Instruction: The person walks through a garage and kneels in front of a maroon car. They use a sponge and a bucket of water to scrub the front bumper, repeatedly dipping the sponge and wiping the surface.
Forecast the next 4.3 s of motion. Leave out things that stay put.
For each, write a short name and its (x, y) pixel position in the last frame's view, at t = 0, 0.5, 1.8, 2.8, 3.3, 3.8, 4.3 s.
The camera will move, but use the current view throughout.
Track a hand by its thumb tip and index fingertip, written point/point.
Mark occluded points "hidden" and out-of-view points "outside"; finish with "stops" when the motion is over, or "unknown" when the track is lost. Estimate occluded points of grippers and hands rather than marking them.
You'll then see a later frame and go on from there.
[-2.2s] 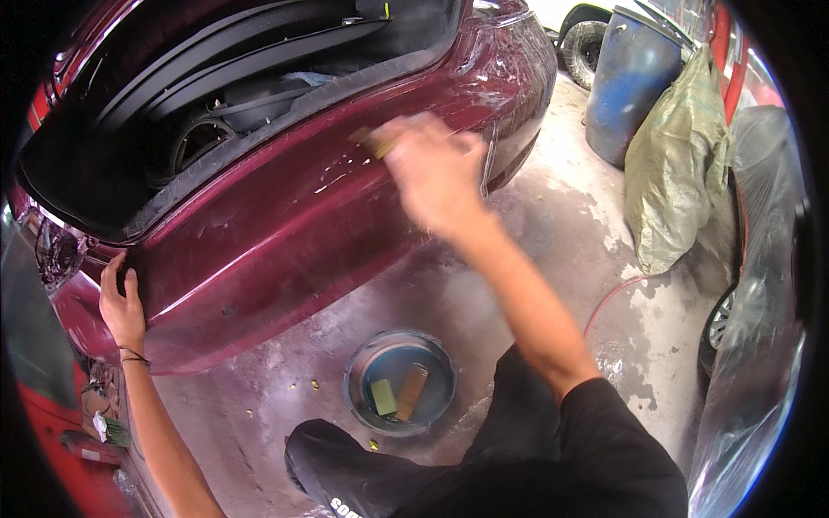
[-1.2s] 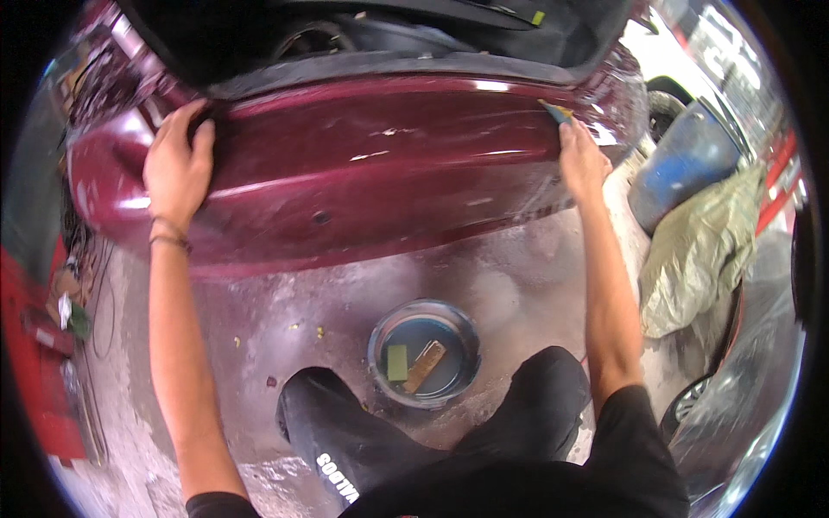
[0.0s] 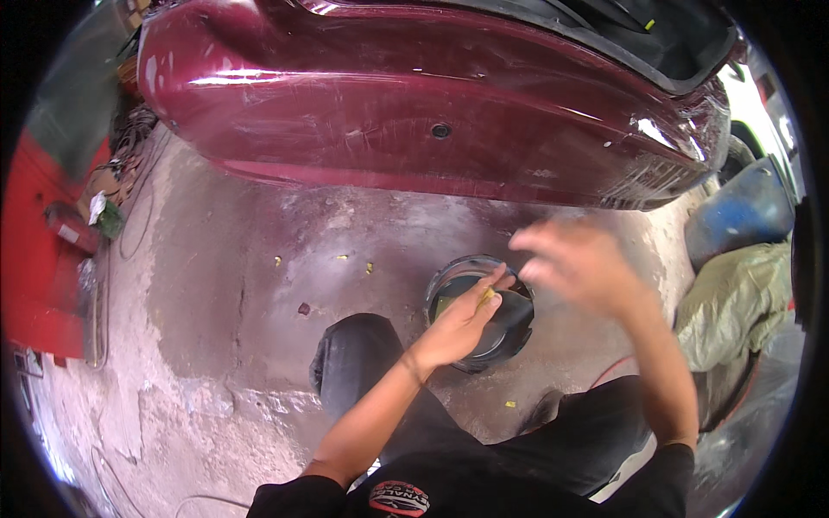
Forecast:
grey sandpaper-wrapped sanding sponge: (484, 298) hidden (416, 112) (355, 67) (368, 63) (402, 69) (370, 83)
left hand: (498, 304)/(499, 273) (467, 328)/(460, 326) (436, 78)/(385, 73) (411, 51)/(333, 75) (424, 50)/(344, 76) (452, 62)/(372, 84) (410, 69)/(334, 89)
right hand: (530, 269)/(526, 247) (660, 110)/(650, 93) (635, 107)/(628, 85) (659, 109)/(644, 89) stops

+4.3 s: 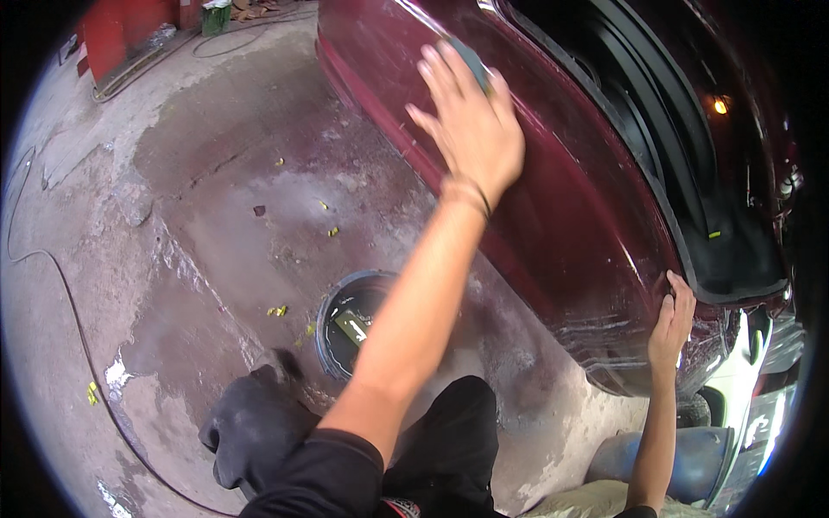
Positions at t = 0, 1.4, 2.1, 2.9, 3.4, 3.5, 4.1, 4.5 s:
grey sandpaper-wrapped sanding sponge: (469, 67) (460, 87) (452, 149) (417, 98) (402, 82) (479, 166) (451, 91) (496, 101)
left hand: (503, 81)/(443, 52) (475, 98)/(454, 50) (461, 176)/(468, 134) (452, 111)/(415, 90) (436, 99)/(402, 76) (498, 183)/(460, 141) (460, 102)/(432, 62) (501, 122)/(485, 68)

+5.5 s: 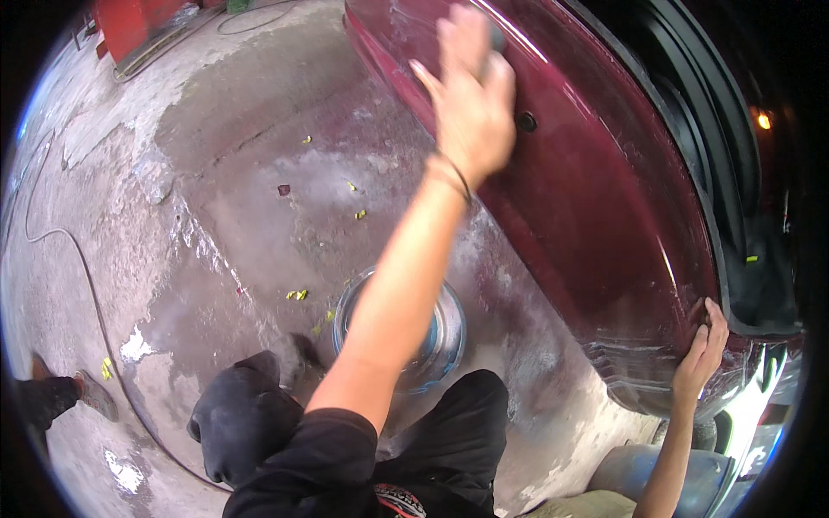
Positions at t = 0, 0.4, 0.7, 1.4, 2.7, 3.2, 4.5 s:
grey sandpaper-wrapped sanding sponge: (487, 39) (512, 83) (464, 57) (459, 83) (431, 137) (494, 154) (580, 141)
left hand: (499, 66)/(474, 17) (519, 103)/(491, 49) (490, 81)/(456, 41) (473, 92)/(435, 65) (462, 153)/(434, 122) (511, 187)/(497, 142) (601, 194)/(569, 125)
right hand: (707, 328)/(709, 302) (706, 330)/(710, 303) (706, 328)/(709, 301) (707, 331)/(710, 303) (690, 315)/(701, 295) (687, 309)/(698, 290) (704, 324)/(708, 297)

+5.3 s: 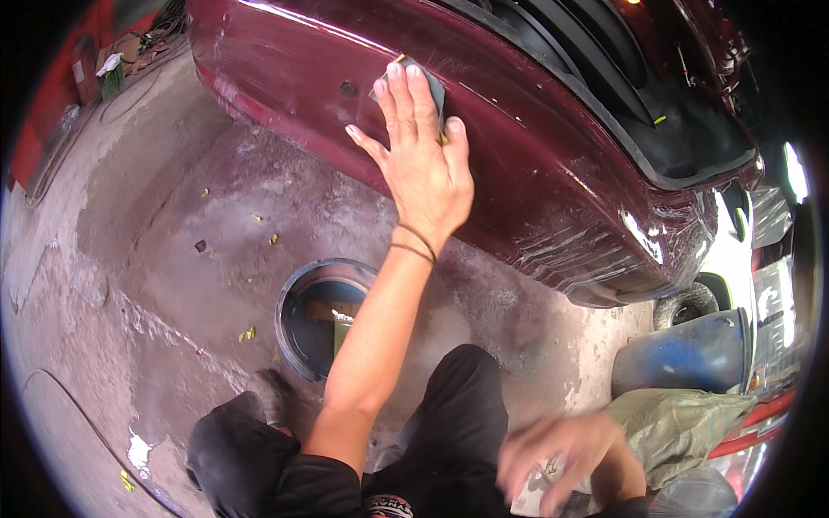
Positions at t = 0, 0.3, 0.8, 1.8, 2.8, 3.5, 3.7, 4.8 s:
grey sandpaper-wrapped sanding sponge: (424, 96) (513, 138) (486, 113) (350, 25) (416, 84) (330, 107) (341, 129) (337, 51)
left hand: (464, 137)/(424, 79) (506, 178)/(499, 115) (490, 145)/(498, 89) (404, 34)/(339, 21) (453, 113)/(397, 70) (368, 133)/(328, 90) (366, 154)/(341, 102) (352, 73)/(324, 28)
right hand: (541, 497)/(525, 489) outside (607, 326)/(595, 303) (617, 192)/(610, 168) (620, 194)/(614, 169) (619, 195)/(612, 169) (619, 196)/(612, 170) (625, 201)/(619, 177)

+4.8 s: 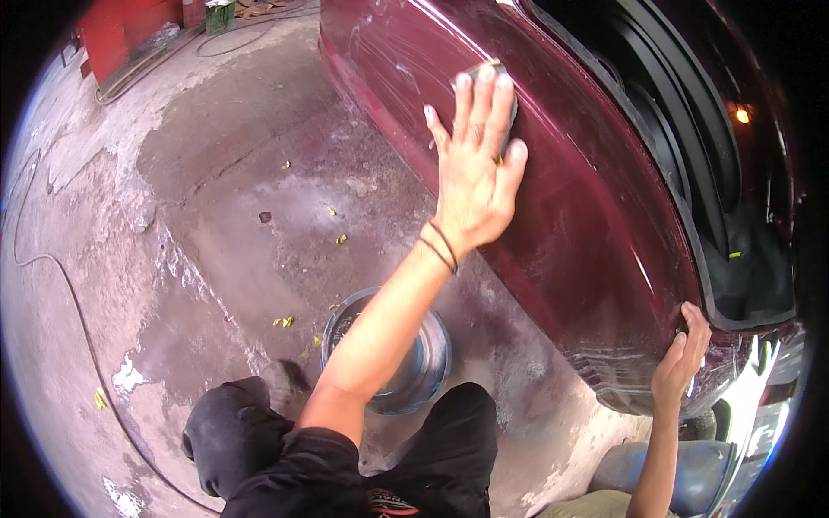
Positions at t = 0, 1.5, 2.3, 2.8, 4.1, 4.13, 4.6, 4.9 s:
grey sandpaper-wrapped sanding sponge: (495, 96) (374, 263) (376, 212) (372, 15) (437, 136) (430, 127) (471, 165) (388, 53)
left hand: (503, 126)/(488, 64) (364, 268)/(368, 249) (398, 209)/(369, 182) (396, 16)/outside (456, 137)/(410, 110) (459, 139)/(412, 112) (487, 172)/(446, 130) (422, 59)/(388, 31)

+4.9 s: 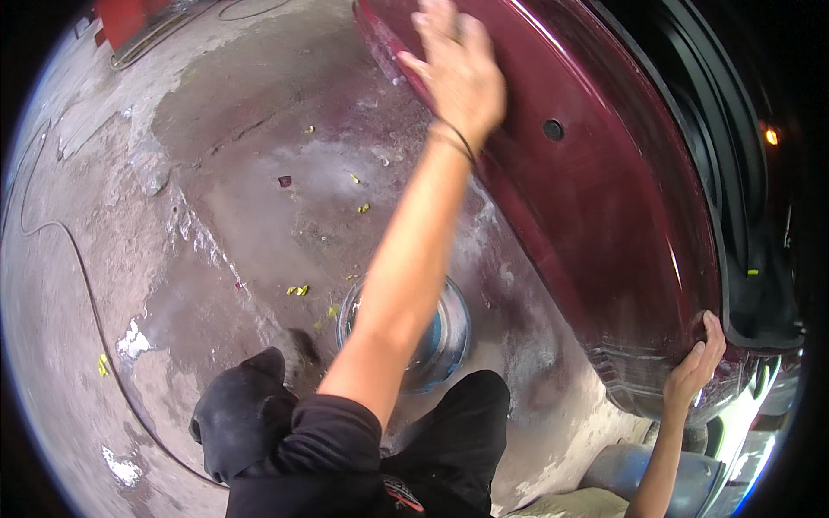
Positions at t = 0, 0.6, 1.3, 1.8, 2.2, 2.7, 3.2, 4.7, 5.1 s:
grey sandpaper-wrapped sanding sponge: (448, 23) (514, 88) (387, 35) (556, 269) (574, 232) (598, 257) (633, 331) (564, 228) (561, 253)
left hand: (484, 34)/(448, 1) (537, 99)/(495, 53) (404, 40)/(389, 27) (570, 282)/(548, 235) (586, 245)/(557, 190) (611, 283)/(599, 227) (631, 345)/(651, 301) (584, 262)/(565, 209) (583, 261)/(547, 208)
right hand: (703, 342)/(709, 315) (704, 352)/(709, 325) (704, 350)/(710, 323) (704, 347)/(710, 319) (704, 344)/(708, 315) (703, 341)/(707, 313) (702, 339)/(708, 312) (688, 332)/(699, 314) (686, 343)/(699, 326)

